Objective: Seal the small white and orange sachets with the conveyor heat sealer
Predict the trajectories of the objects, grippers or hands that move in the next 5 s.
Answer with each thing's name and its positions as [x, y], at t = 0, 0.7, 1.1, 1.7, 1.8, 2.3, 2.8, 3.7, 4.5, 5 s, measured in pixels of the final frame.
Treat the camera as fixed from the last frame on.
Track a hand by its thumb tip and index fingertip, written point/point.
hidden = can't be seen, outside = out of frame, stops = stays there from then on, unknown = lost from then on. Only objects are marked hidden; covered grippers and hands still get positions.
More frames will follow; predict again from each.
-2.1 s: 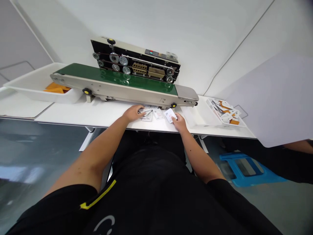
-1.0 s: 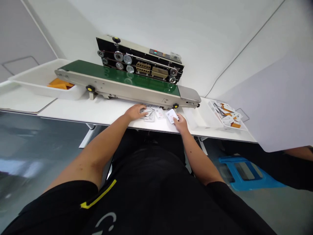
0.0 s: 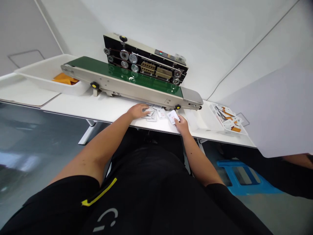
small white sachet: [173, 117] [194, 84] [148, 82] [64, 79] stops
small white sachet: hidden hidden hidden hidden hidden [147, 111] [149, 105] [146, 109] [195, 78] [175, 77]
left hand: [151, 112]/[150, 108] [150, 112]/[149, 108] [150, 112]/[150, 108] [151, 113]/[150, 108] [151, 114]/[150, 107] [147, 108]/[148, 109] [147, 109]/[146, 106] [145, 107]/[139, 103] [140, 100]/[141, 101] [139, 98]/[140, 101]
right hand: [175, 119]/[174, 117] [194, 85]/[194, 84] unknown

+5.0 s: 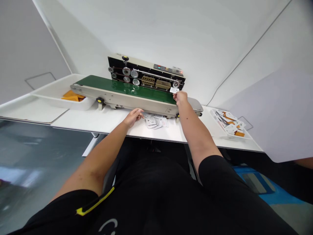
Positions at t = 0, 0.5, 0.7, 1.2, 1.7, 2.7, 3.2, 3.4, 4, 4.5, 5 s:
small white sachet: [174, 90] [160, 86] [160, 86] [160, 86] [160, 86] [160, 86] [160, 86] hidden hidden hidden hidden
small white sachet: hidden hidden hidden [152, 117] [155, 117] [172, 98] [180, 91] [183, 88] [148, 77] stops
left hand: [142, 109]/[143, 112] [150, 126]/[151, 118] [149, 125]/[151, 121] [148, 118]/[148, 115] [147, 115]/[144, 113] [147, 118]/[146, 116] [146, 116]/[145, 115] [146, 116]/[145, 115] [146, 115]/[144, 115] [144, 113]/[143, 114] [148, 120]/[148, 117]
right hand: [175, 94]/[176, 91] [164, 103]/[164, 96] [147, 128]/[145, 117] [151, 123]/[148, 116] [155, 121]/[153, 118] [166, 105]/[164, 104] unknown

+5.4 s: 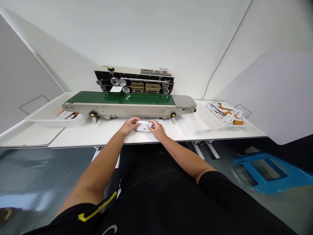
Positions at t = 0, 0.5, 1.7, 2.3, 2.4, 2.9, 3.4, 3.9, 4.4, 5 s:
small white sachet: [144, 126] [144, 126] [181, 86] [164, 90] [162, 90] [144, 88] stops
right hand: [148, 128]/[148, 123] [149, 126]/[151, 122] [182, 90]/[181, 88] [166, 93]/[169, 92] [165, 93]/[167, 92] [161, 109]/[161, 106] [147, 131]/[147, 123] [151, 126]/[148, 126] stops

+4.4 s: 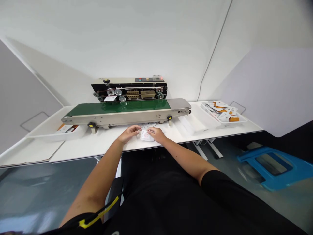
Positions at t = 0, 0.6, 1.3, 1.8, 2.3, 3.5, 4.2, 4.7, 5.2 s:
small white sachet: [146, 135] [144, 134] [144, 131] [145, 129] [144, 129] [166, 105] [159, 96] [149, 97] [135, 95]
right hand: [148, 132]/[147, 132] [148, 131]/[147, 130] [148, 132]/[146, 132] [148, 132]/[146, 130] [147, 134]/[146, 126] [173, 104]/[172, 104] [164, 99]/[165, 97] [157, 97]/[157, 97] [151, 131]/[147, 129]

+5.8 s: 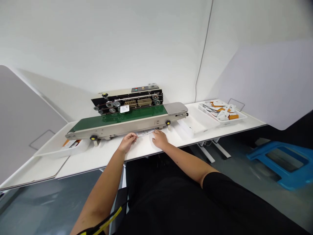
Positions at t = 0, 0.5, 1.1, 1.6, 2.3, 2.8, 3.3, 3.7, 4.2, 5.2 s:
small white sachet: hidden [155, 133] [149, 143] [149, 144] [155, 110] [158, 101] [148, 105] [155, 99] [152, 104] [95, 114]
left hand: [136, 137]/[136, 137] [137, 138]/[136, 137] [143, 143]/[144, 137] [143, 144]/[144, 140] [140, 140]/[140, 136] [138, 139]/[140, 136] stops
right hand: [153, 138]/[151, 134] [155, 132]/[154, 132] [150, 141]/[148, 137] [148, 143]/[147, 140] [159, 112]/[158, 108] [162, 104]/[161, 101] [154, 107]/[153, 105] [160, 103]/[159, 99] [158, 105]/[157, 103] [143, 141]/[144, 134]

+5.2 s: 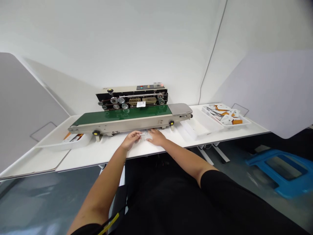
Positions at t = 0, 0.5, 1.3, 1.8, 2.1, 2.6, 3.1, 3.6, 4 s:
small white sachet: hidden [149, 134] [144, 136] [143, 133] [144, 134] [143, 131] [175, 96] [157, 103] [149, 104]
left hand: [140, 135]/[141, 134] [140, 135]/[141, 134] [145, 140]/[145, 136] [143, 137]/[142, 132] [142, 136]/[143, 133] [142, 137]/[141, 136] [141, 135]/[141, 136] [141, 136]/[140, 137] [145, 140]/[144, 137]
right hand: [146, 140]/[147, 132] [147, 137]/[150, 131] [145, 136]/[144, 134] [146, 138]/[145, 128] [148, 135]/[146, 128] [147, 133]/[146, 133] [174, 100]/[173, 97] [159, 103]/[159, 103] [156, 129]/[151, 128]

